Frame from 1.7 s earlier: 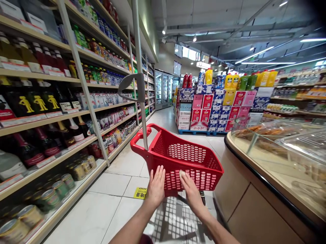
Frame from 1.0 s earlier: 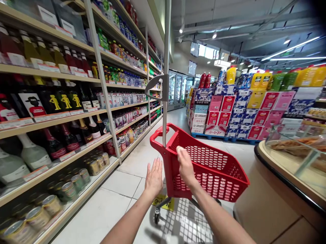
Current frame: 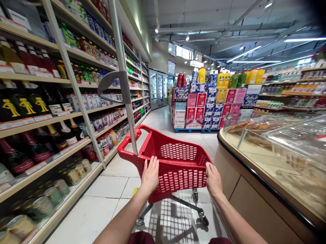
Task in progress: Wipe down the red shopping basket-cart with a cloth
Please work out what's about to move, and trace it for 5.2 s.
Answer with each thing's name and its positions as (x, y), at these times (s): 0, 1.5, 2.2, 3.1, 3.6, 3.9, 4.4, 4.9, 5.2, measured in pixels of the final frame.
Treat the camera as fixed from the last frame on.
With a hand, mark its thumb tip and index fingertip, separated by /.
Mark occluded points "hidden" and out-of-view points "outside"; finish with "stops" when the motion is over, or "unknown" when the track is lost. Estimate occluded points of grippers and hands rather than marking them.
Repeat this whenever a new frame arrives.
small white cloth: (208, 166) (162, 176) (137, 182) (193, 163) (200, 164) (203, 166) (165, 160) (137, 134) (149, 136)
left hand: (154, 174)/(158, 160) (151, 175)/(153, 161) (125, 168)/(131, 154) (152, 173)/(155, 159) (161, 176)/(163, 161) (162, 177)/(164, 162) (132, 162)/(133, 150) (136, 170)/(140, 156) (133, 168)/(135, 152)
right hand: (210, 177)/(206, 166) (167, 183)/(160, 176) (142, 185)/(134, 180) (191, 172)/(185, 160) (207, 174)/(203, 164) (206, 175)/(200, 165) (171, 170)/(164, 159) (143, 148)/(133, 143) (154, 154)/(145, 149)

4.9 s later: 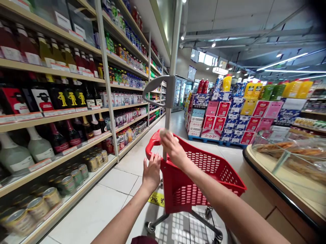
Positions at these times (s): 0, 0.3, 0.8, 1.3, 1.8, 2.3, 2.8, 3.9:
red shopping basket-cart: (194, 174) (194, 174) (199, 172) (208, 167) (208, 166) (207, 165) (205, 167) (197, 164)
small white cloth: (165, 136) (174, 139) (176, 166) (200, 169) (220, 165) (221, 159) (243, 164) (184, 151)
left hand: (156, 171)/(161, 157) (154, 168)/(157, 153) (161, 169)/(162, 154) (187, 182)/(192, 166) (203, 167)/(205, 158) (199, 165)/(200, 153) (200, 175)/(206, 160) (185, 158)/(191, 151)
right hand: (168, 150)/(160, 143) (177, 159)/(169, 151) (180, 185)/(175, 176) (204, 180)/(200, 167) (230, 176)/(218, 162) (229, 168)/(219, 158) (234, 168)/(225, 157) (223, 168)/(222, 158)

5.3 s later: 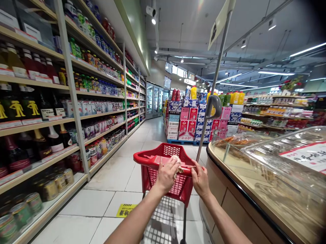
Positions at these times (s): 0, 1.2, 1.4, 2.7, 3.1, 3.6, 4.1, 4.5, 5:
red shopping basket-cart: (166, 169) (169, 168) (170, 167) (174, 167) (174, 168) stops
small white cloth: (176, 163) (175, 160) (157, 156) (168, 159) (168, 159) (168, 157) (177, 159) (193, 163) (202, 163)
left hand: (168, 168)/(175, 162) (168, 166)/(175, 161) (161, 163)/(166, 158) (160, 166)/(166, 160) (164, 166)/(171, 160) (167, 163)/(174, 157) (176, 170)/(177, 154) (167, 168)/(167, 157) (170, 166)/(170, 158)
right hand: (193, 169)/(191, 160) (191, 162)/(188, 155) (191, 162)/(188, 156) (188, 166)/(184, 159) (188, 167)/(186, 159) (196, 166)/(193, 158) (180, 165)/(178, 156) (195, 169)/(189, 161) (199, 170)/(195, 161)

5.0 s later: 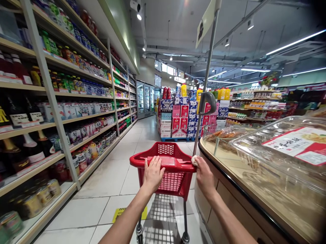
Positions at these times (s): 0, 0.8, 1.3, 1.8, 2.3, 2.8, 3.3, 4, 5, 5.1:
small white cloth: (195, 161) (195, 161) (176, 162) (188, 160) (186, 161) (194, 161) (172, 163) (179, 161) (178, 161) (176, 161)
left hand: (164, 167)/(163, 159) (164, 169)/(164, 160) (166, 169)/(166, 160) (167, 169)/(167, 160) (159, 170)/(159, 160) (159, 169)/(159, 160) (153, 171)/(154, 161) (152, 172)/(155, 161) (147, 170)/(148, 161) (148, 169)/(148, 162)
right hand: (192, 168)/(188, 159) (194, 168)/(189, 159) (185, 170)/(178, 163) (187, 168)/(182, 161) (195, 170)/(189, 161) (188, 168)/(183, 159) (182, 170)/(175, 161) (182, 171)/(175, 159) (179, 171)/(172, 161) (181, 171)/(175, 161)

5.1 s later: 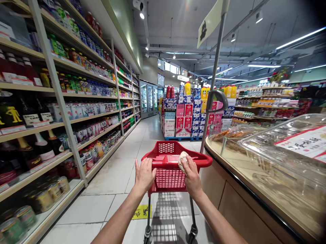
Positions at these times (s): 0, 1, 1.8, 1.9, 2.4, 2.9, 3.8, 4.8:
red shopping basket-cart: (171, 166) (161, 177) (156, 185) (156, 186) (161, 188) stops
small white cloth: (182, 160) (203, 161) (196, 162) (184, 171) (203, 180) (199, 183) (193, 202) (196, 171)
left hand: (153, 168)/(154, 160) (160, 191)/(162, 171) (165, 204)/(167, 179) (164, 205)/(167, 180) (162, 206)/(162, 182) (161, 206)/(161, 182) (153, 208)/(154, 184) (149, 207)/(148, 184)
right hand: (187, 170)/(181, 160) (210, 173)/(199, 164) (198, 170)/(192, 164) (197, 175)/(189, 170) (206, 194)/(199, 185) (204, 201)/(196, 191) (200, 205)/(192, 197) (193, 182)/(186, 174)

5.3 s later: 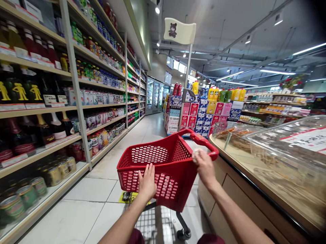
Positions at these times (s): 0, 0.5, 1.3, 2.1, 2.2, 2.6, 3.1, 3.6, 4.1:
red shopping basket-cart: (164, 171) (164, 170) (164, 166) (167, 167) (167, 166) (169, 168) (173, 170) stops
small white cloth: (197, 155) (184, 160) (185, 159) (179, 163) (175, 162) (163, 165) (137, 168) (143, 172) (156, 186)
left hand: (152, 185)/(154, 166) (154, 183)/(156, 165) (183, 164)/(183, 154) (180, 166)/(179, 159) (170, 165)/(173, 161) (157, 171)/(161, 165) (140, 174)/(143, 168) (141, 186)/(146, 180) (157, 188)/(163, 185)
right hand: (198, 161)/(192, 155) (192, 163)/(187, 159) (191, 167)/(186, 154) (193, 160)/(190, 151) (194, 160)/(192, 152) (193, 163)/(191, 158) (196, 167)/(194, 159) (198, 168)/(197, 160) (199, 168)/(197, 160)

